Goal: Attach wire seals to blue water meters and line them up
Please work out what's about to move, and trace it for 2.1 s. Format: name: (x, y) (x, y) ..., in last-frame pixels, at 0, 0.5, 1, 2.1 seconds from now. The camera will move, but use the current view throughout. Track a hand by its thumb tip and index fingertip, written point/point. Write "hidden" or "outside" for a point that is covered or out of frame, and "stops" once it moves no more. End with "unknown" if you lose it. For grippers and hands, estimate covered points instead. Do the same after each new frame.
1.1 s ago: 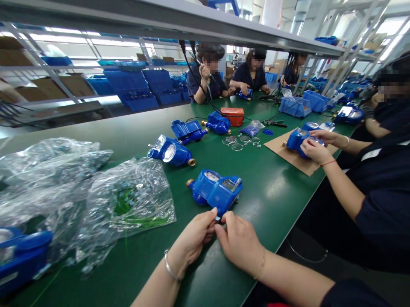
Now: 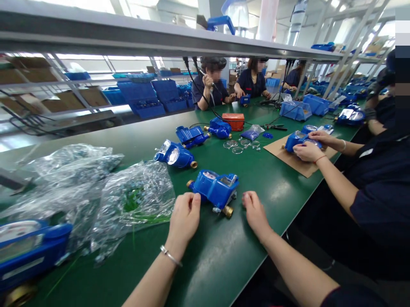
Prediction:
blue water meter: (215, 188) (212, 193) (189, 241) outside
left hand: (204, 196)/(204, 200) (215, 210)/(205, 181) (182, 285)/(148, 233) outside
right hand: (245, 195)/(240, 197) (228, 181)/(227, 178) (200, 212)/(205, 207) outside

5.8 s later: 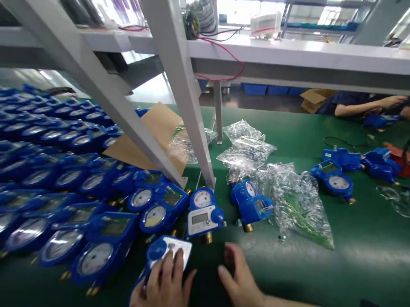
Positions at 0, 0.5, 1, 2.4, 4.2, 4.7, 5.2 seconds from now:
blue water meter with white faceplate: (204, 214) (203, 216) (218, 249) hidden hidden hidden outside
blue water meter: (251, 203) (251, 203) (251, 203) hidden (241, 202) (236, 211) outside
right hand: (221, 268)/(223, 245) (206, 230)/(222, 212) (229, 254)/(232, 231) unknown

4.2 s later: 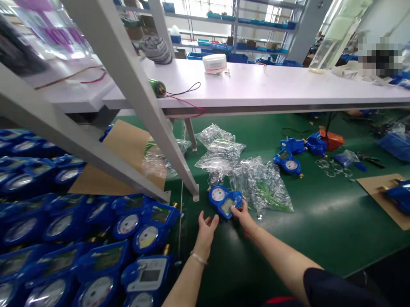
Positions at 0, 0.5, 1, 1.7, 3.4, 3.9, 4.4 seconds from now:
blue water meter: (225, 202) (224, 210) outside hidden hidden hidden hidden
left hand: (216, 216)/(205, 212) (213, 208)/(219, 208) outside/(177, 302) unknown
right hand: (232, 205)/(238, 200) (245, 205)/(238, 195) outside unknown

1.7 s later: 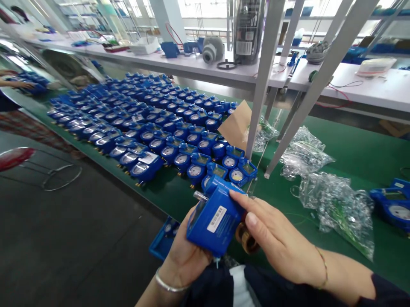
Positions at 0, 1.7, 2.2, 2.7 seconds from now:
right hand: (248, 220)/(233, 195) (335, 254)/(327, 243) (401, 232)/outside outside

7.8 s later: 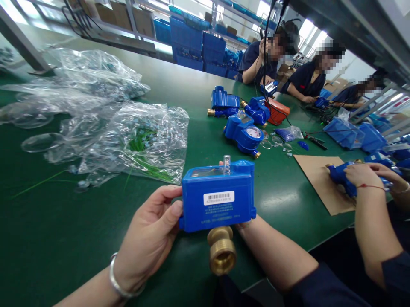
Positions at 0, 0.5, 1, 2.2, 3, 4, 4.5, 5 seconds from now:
blue water meter: (218, 198) (219, 200) (217, 196) (191, 164) stops
green wire seal with small clear tag: hidden hidden hidden (136, 187) outside (220, 185) stops
left hand: (185, 205)/(183, 194) (186, 207)/(184, 196) (177, 213)/(184, 199) (133, 185)/(124, 187) outside (208, 192)/(210, 190) (208, 192)/(210, 195) (209, 192)/(210, 196)

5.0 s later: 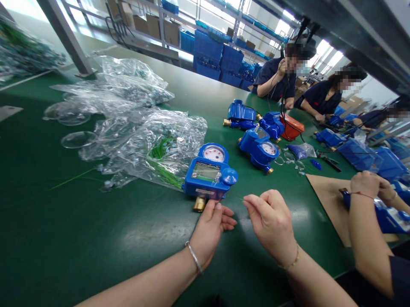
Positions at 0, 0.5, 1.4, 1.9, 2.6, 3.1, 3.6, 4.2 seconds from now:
green wire seal with small clear tag: (238, 201) (239, 203) (250, 214) (247, 218) (237, 230) stops
left hand: (226, 206)/(226, 209) (226, 205)/(226, 209) (208, 250)/(204, 263) (225, 230)/(225, 239) (223, 233)/(224, 240) stops
right hand: (250, 204)/(246, 200) (250, 205)/(246, 203) (248, 217)/(245, 209) (252, 216)/(246, 212) (240, 227)/(236, 224) stops

